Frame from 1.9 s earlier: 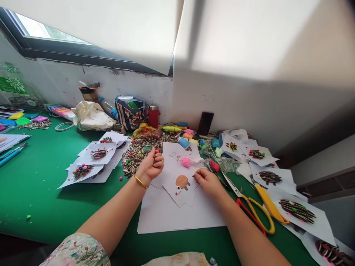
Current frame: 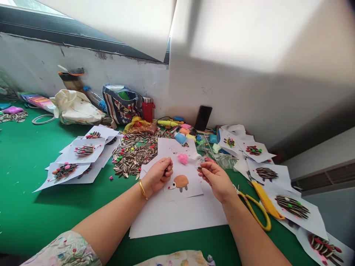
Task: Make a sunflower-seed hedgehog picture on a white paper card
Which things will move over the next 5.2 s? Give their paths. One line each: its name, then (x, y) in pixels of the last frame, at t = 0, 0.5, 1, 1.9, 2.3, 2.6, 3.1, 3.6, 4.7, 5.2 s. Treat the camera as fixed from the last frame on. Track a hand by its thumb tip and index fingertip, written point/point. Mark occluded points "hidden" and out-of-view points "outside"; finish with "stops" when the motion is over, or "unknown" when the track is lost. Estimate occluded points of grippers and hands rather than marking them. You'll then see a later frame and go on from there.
handful of sunflower seeds: (166, 171) hidden hidden (163, 168) (163, 169) (163, 169) (162, 170) (162, 170) (173, 184) (166, 176)
striped sunflower seed: hidden (186, 174) (183, 178) (179, 185) (178, 186) (178, 186) (177, 186) (177, 186) hidden (179, 187)
left hand: (173, 159)/(171, 164) (184, 170)/(181, 174) (178, 164)/(175, 169) (169, 158)/(168, 160) unknown
right hand: (201, 167)/(200, 167) (189, 169)/(189, 171) (220, 165)/(216, 165) (182, 181)/(178, 183) (181, 181)/(177, 183) (179, 182)/(177, 183) (179, 183)/(177, 183) (178, 183)/(176, 184) (184, 176)/(179, 174) (185, 180)/(184, 182)

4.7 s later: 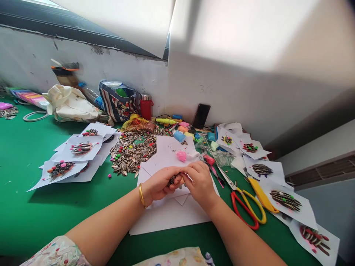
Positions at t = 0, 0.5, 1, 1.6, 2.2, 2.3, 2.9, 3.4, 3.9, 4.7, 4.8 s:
handful of sunflower seeds: (172, 180) (166, 172) (164, 168) (163, 168) (172, 182) (173, 183) (171, 181) hidden hidden hidden hidden
striped sunflower seed: hidden hidden hidden hidden hidden hidden (182, 172) (181, 172) (178, 179) stops
left hand: (183, 169)/(178, 179) (175, 161)/(179, 161) (170, 158)/(173, 158) (170, 157)/(173, 158) (181, 164)/(183, 176) (182, 165)/(183, 177) (185, 169)/(179, 176) (173, 160)/(172, 161) stops
right hand: (183, 173)/(179, 171) (185, 176)/(183, 178) (181, 180)/(179, 181) (181, 180)/(180, 181) (178, 177)/(176, 175) (177, 178)/(175, 177) (184, 172)/(185, 172) (185, 172)/(179, 169) (181, 176)/(175, 178) stops

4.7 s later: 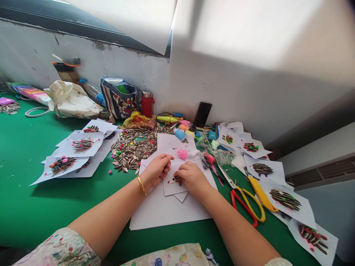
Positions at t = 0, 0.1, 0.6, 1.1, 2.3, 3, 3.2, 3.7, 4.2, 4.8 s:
handful of sunflower seeds: hidden hidden (169, 169) (173, 176) hidden hidden hidden (166, 169) (170, 175) hidden
left hand: (173, 158)/(173, 159) (173, 158)/(173, 159) (170, 153)/(179, 161) (181, 161)/(184, 172) (168, 179)/(176, 177) (170, 182)/(176, 181) (168, 181)/(176, 179) (171, 154)/(179, 162) (180, 165)/(179, 174) (182, 166)/(177, 172)
right hand: (177, 176)/(174, 177) (179, 175)/(174, 176) (184, 168)/(178, 164) (180, 172)/(177, 173) (181, 171)/(176, 173) (180, 172)/(175, 174) (180, 172)/(175, 173) (184, 168)/(178, 165) (180, 172)/(175, 170) (182, 170)/(178, 169)

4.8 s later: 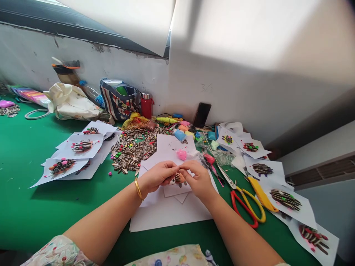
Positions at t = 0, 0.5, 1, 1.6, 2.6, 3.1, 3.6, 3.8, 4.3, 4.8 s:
left hand: (182, 167)/(176, 173) (170, 170)/(174, 171) (168, 173)/(174, 173) (169, 178)/(177, 175) (169, 179)/(178, 175) (168, 179)/(177, 177) (167, 179)/(174, 176) (167, 181)/(175, 179) (173, 172)/(177, 172) (173, 156)/(184, 171)
right hand: (181, 170)/(178, 170) (182, 170)/(181, 170) (180, 170)/(177, 172) (180, 171)/(176, 173) (185, 173)/(179, 171) (183, 174)/(177, 172) (185, 175)/(177, 175) (185, 176)/(177, 175) (185, 175)/(178, 174) (177, 176)/(172, 173)

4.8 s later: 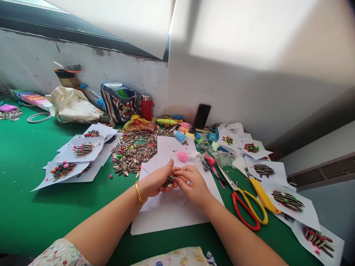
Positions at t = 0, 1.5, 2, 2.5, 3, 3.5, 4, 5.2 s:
handful of sunflower seeds: (170, 180) hidden hidden hidden hidden hidden hidden (161, 168)
left hand: (174, 158)/(185, 173) (179, 169)/(178, 172) (171, 174)/(177, 171) (170, 177)/(178, 176) (171, 178)/(179, 178) (170, 177)/(179, 177) (171, 174)/(177, 172) (162, 154)/(169, 159)
right hand: (178, 179)/(173, 175) (186, 170)/(184, 170) (184, 172)/(181, 174) (183, 173)/(180, 174) unknown

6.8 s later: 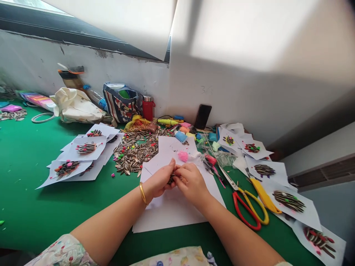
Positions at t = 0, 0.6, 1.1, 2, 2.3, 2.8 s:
left hand: (176, 158)/(183, 173) (182, 166)/(177, 170) (177, 166)/(178, 169) (176, 170)/(180, 171) stops
right hand: (176, 176)/(173, 176) (180, 175)/(181, 174) (189, 173)/(188, 175) (186, 174)/(184, 176) stops

